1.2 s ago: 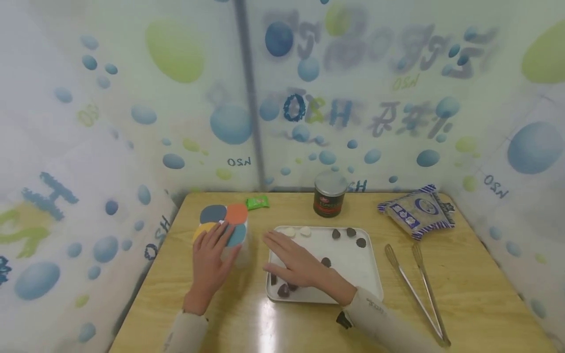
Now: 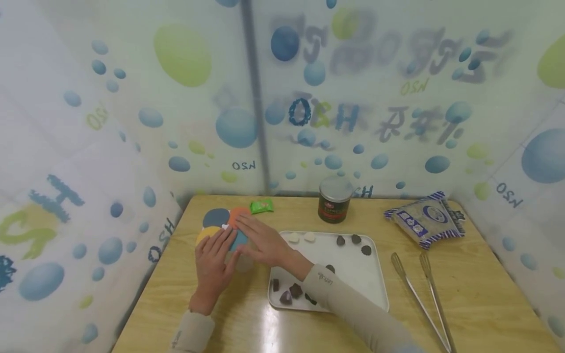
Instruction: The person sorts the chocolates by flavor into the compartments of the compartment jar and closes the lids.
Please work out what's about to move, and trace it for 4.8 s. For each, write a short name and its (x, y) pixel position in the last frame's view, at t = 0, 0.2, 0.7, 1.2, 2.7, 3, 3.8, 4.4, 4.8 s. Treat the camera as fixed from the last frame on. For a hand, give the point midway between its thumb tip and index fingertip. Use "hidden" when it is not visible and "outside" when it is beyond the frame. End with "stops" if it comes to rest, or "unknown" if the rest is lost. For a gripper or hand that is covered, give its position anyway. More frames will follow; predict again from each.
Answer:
metal tongs: (427, 298) (427, 298) (427, 298) (427, 298) (427, 298) (427, 298) (427, 298) (421, 288) (420, 291)
left hand: (233, 240) (233, 240) (232, 240) (223, 234) (210, 226) stops
right hand: (230, 234) (231, 234) (231, 234) (231, 231) (244, 242) (269, 245) (373, 261) (423, 293) (421, 300)

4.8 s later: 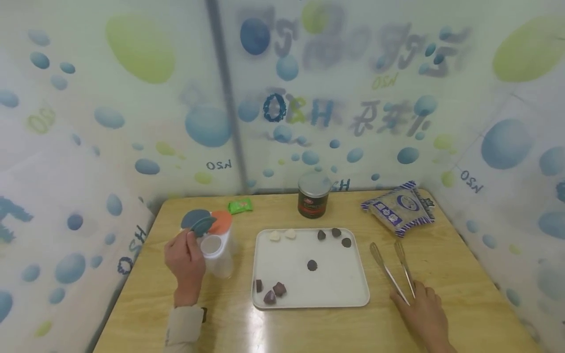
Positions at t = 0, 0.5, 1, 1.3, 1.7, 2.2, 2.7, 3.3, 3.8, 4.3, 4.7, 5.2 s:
metal tongs: (398, 279) (391, 272) (359, 269) (342, 276) (335, 280) (331, 277) (305, 259) (245, 252) (236, 256) (264, 261) (287, 274) (304, 291)
round dark chocolate: (312, 265) (312, 265) (312, 265) (312, 265) (312, 265) (309, 261) (281, 241) (220, 238) hidden hidden hidden hidden
right hand: (399, 287) (393, 282) (364, 279) (348, 294) (340, 295) (338, 290) (312, 271) (259, 262) (249, 266) (275, 273) (298, 287) (313, 305)

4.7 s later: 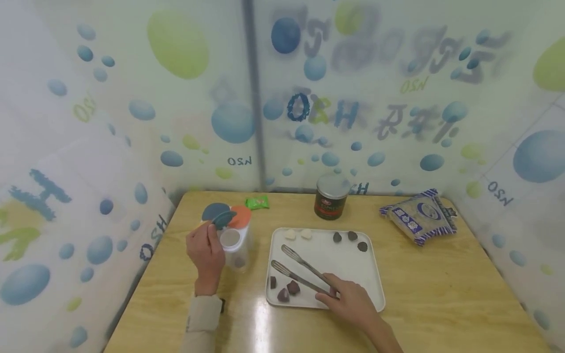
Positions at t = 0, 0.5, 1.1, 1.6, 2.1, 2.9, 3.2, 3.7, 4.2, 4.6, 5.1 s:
metal tongs: (305, 274) (322, 292) (324, 298) (353, 265) (356, 257) (339, 253) (317, 248) (265, 248) (264, 252) (287, 256) (345, 263)
dark chocolate piece: (337, 237) (337, 237) (337, 237) (337, 237) (340, 236) (316, 232) (292, 225) (235, 229) hidden hidden hidden
right hand: (313, 287) (327, 306) (332, 311) (356, 280) (361, 272) (342, 267) (323, 262) (272, 262) (270, 264) (296, 272) (349, 281)

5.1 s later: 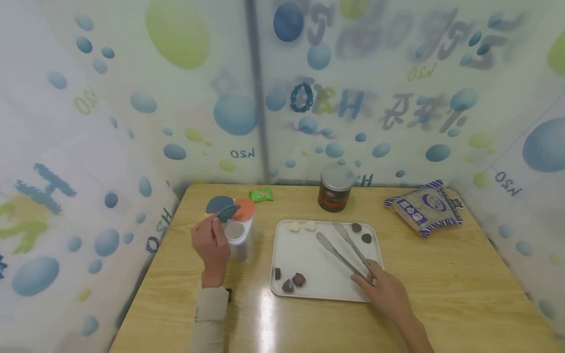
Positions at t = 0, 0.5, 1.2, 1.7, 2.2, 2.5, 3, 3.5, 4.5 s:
metal tongs: (349, 255) (391, 256) (386, 257) (379, 252) (372, 265) (379, 270) (369, 269) (350, 253) (266, 236)
round dark chocolate: (366, 238) (366, 238) (367, 237) (345, 241) (353, 252) (353, 252) (344, 247) (325, 233) (237, 219)
right hand: (353, 273) (393, 269) (389, 269) (380, 264) (378, 277) (385, 283) (375, 281) (355, 266) (274, 248)

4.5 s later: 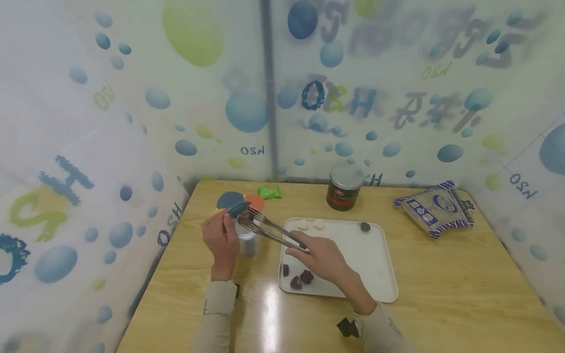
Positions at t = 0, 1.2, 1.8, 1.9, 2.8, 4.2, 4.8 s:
metal tongs: (275, 232) (312, 246) (360, 246) (367, 246) (385, 247) (305, 234) (275, 236)
dark chocolate piece: (365, 227) (365, 227) (365, 227) (365, 227) (368, 228) (278, 215) (245, 222)
right hand: (283, 245) (318, 258) (366, 255) (372, 255) (386, 261) (310, 248) (281, 248)

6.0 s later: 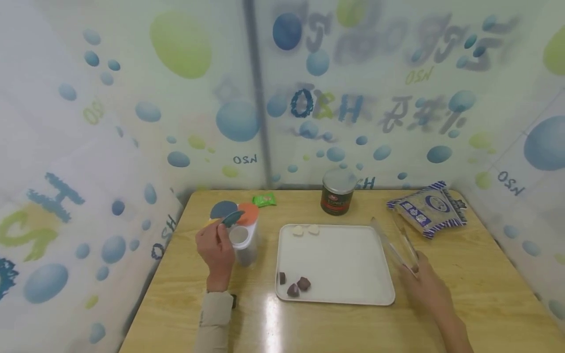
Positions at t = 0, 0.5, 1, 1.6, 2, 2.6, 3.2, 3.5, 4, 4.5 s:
metal tongs: (401, 248) (425, 269) (426, 274) (428, 280) stops
right hand: (404, 257) (428, 281) unknown

